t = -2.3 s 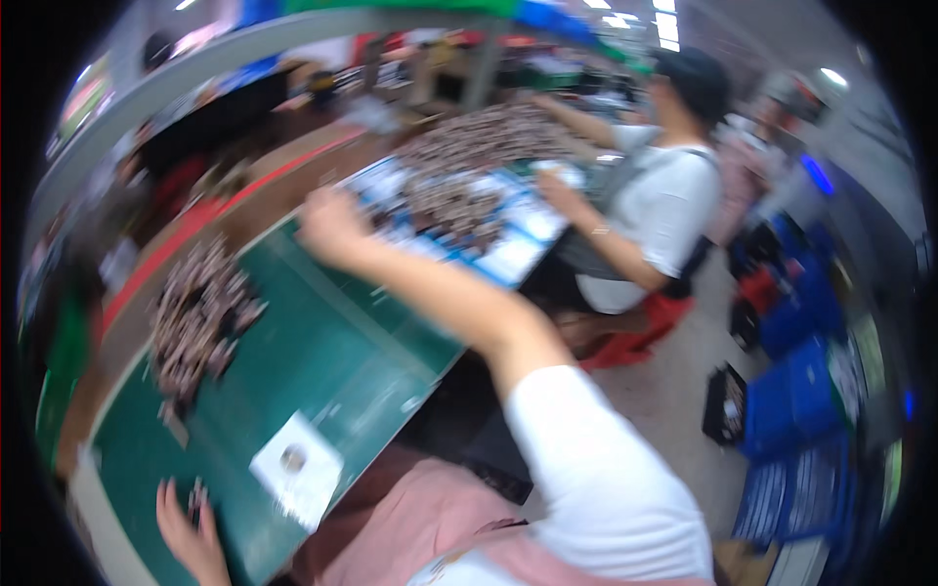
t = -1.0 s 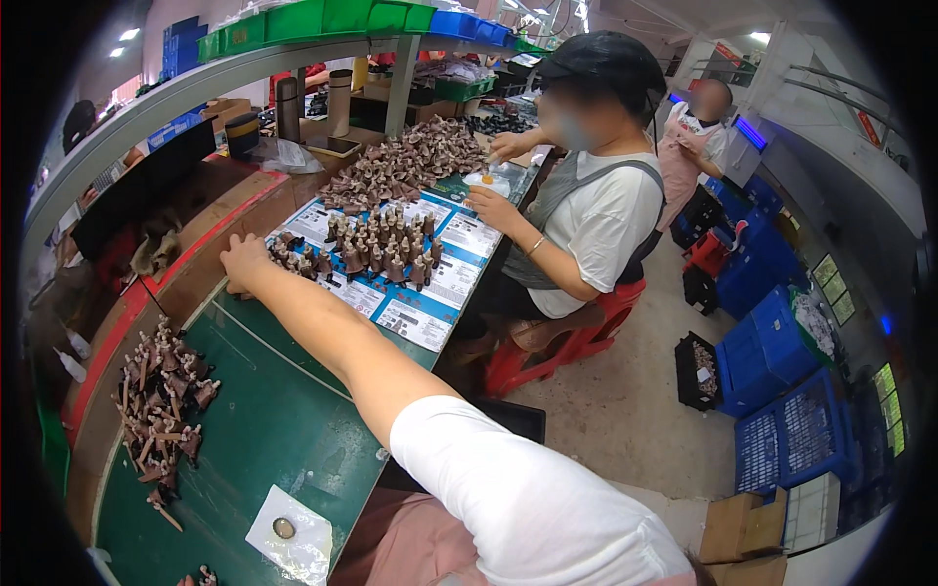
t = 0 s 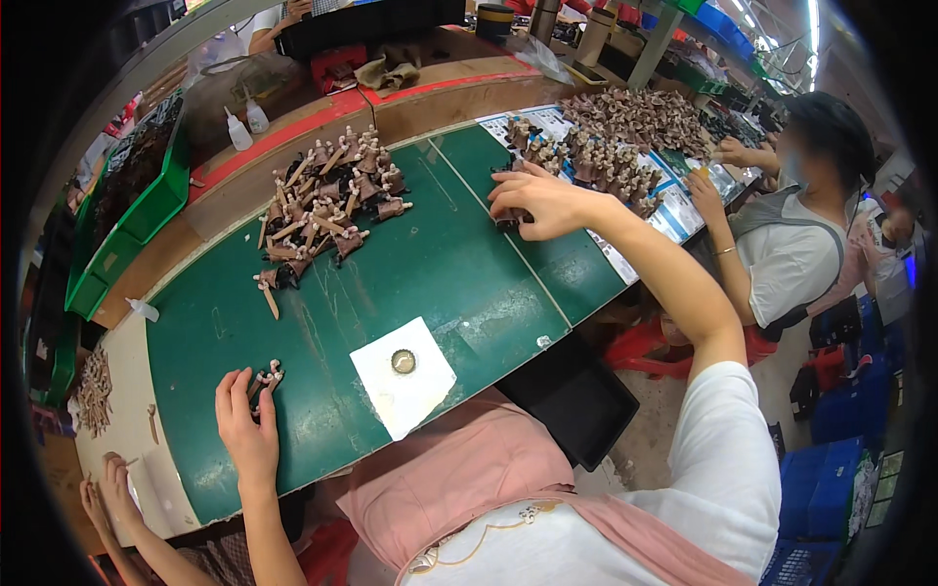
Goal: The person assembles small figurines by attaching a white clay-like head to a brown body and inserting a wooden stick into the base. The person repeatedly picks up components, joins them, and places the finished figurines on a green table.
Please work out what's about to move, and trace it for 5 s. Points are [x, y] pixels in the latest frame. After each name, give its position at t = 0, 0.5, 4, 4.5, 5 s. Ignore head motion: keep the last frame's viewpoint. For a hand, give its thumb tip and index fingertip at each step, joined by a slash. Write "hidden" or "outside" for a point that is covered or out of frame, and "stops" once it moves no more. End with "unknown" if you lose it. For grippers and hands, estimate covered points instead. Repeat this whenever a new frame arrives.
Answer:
bunch of brown figurine bodies: [510, 214] [483, 188] [518, 206] stops
right hand: [526, 221]/[498, 208] [490, 193]/[492, 188] [466, 258]/[479, 246] stops

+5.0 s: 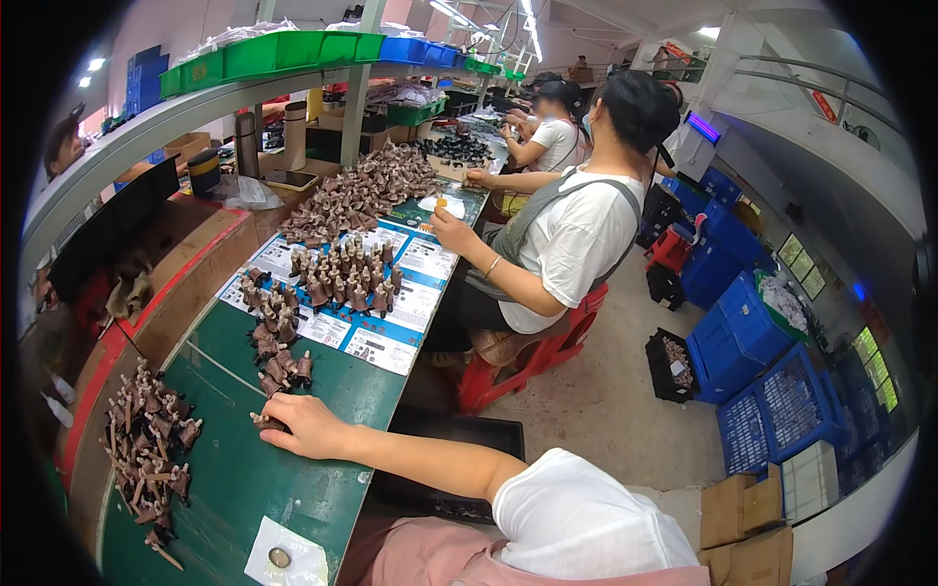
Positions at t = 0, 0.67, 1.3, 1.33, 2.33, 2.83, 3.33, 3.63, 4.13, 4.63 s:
brown robed figurine body: [271, 423] [252, 410] [287, 393] [288, 393] [293, 493] [274, 559] [298, 563] outside [203, 475] [207, 497]
figurine arms with wooden sword: hidden outside outside outside [283, 568] [270, 571] outside [248, 550] [194, 495] [200, 511]
left hand: outside outside outside outside [291, 578]/[263, 554] [282, 582]/[241, 562] outside/[270, 568] [338, 582]/[297, 581] outside outside
right hand: [268, 437]/[271, 419] [262, 430]/[264, 413] [279, 402]/[283, 395] [280, 400]/[282, 393] [297, 508]/[283, 491] [268, 553]/[272, 559] [310, 578]/[296, 560] outside/[308, 585] [215, 497]/[204, 478] [271, 424]/[259, 410]

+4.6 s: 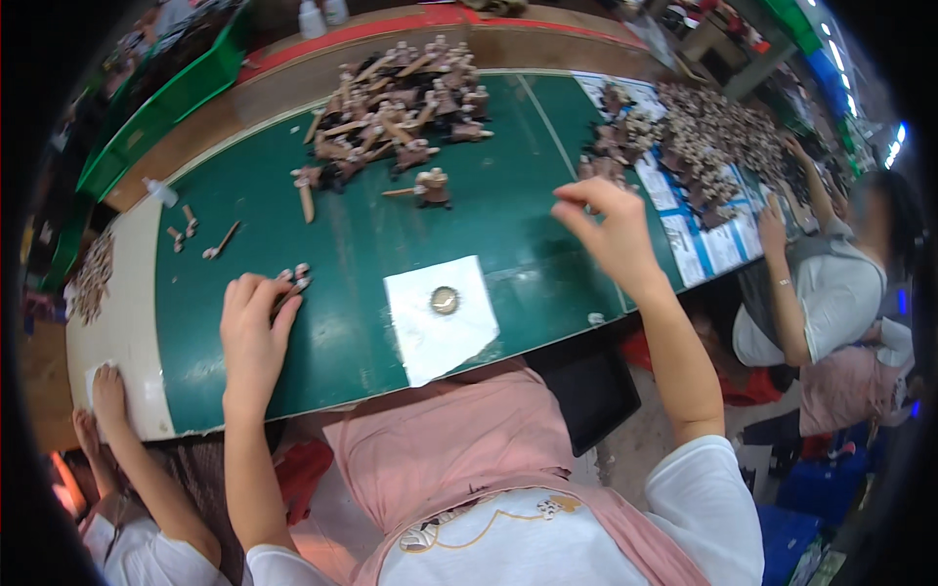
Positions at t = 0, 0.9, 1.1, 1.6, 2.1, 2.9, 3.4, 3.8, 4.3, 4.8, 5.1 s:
brown robed figurine body: hidden [534, 273] [531, 280] [495, 294] [444, 336] [457, 264] [471, 204] [458, 199] stops
brown robed figurine body: hidden hidden hidden hidden hidden hidden hidden hidden [576, 166] [571, 249] [501, 304]
figurine arms with wooden sword: [295, 284] [438, 320] [439, 315] [443, 298] [428, 345] [410, 256] [441, 216] [431, 206] stops
figurine arms with wooden sword: [276, 293] [276, 293] [276, 293] [276, 293] [276, 293] [276, 293] [276, 293] [293, 292] [366, 320] [407, 309] [440, 300]
left hand: [292, 300]/[285, 291] [423, 340]/[425, 314] [425, 333]/[440, 299] [433, 320]/[426, 265] [435, 365]/[434, 300] [367, 315]/[286, 222] [268, 300]/[258, 278] [282, 300]/[277, 297] [358, 334]/[350, 325] [433, 328]/[442, 289] [438, 323]/[425, 266]
right hand: [564, 201]/[567, 181] [523, 287]/[530, 261] [529, 282]/[522, 259] [496, 285]/[475, 292] [459, 325]/[454, 321] [460, 271]/[463, 247] [480, 216]/[478, 195] [522, 218]/[526, 194] [580, 171]/[592, 159] [564, 259]/[572, 242] [500, 317]/[489, 299]

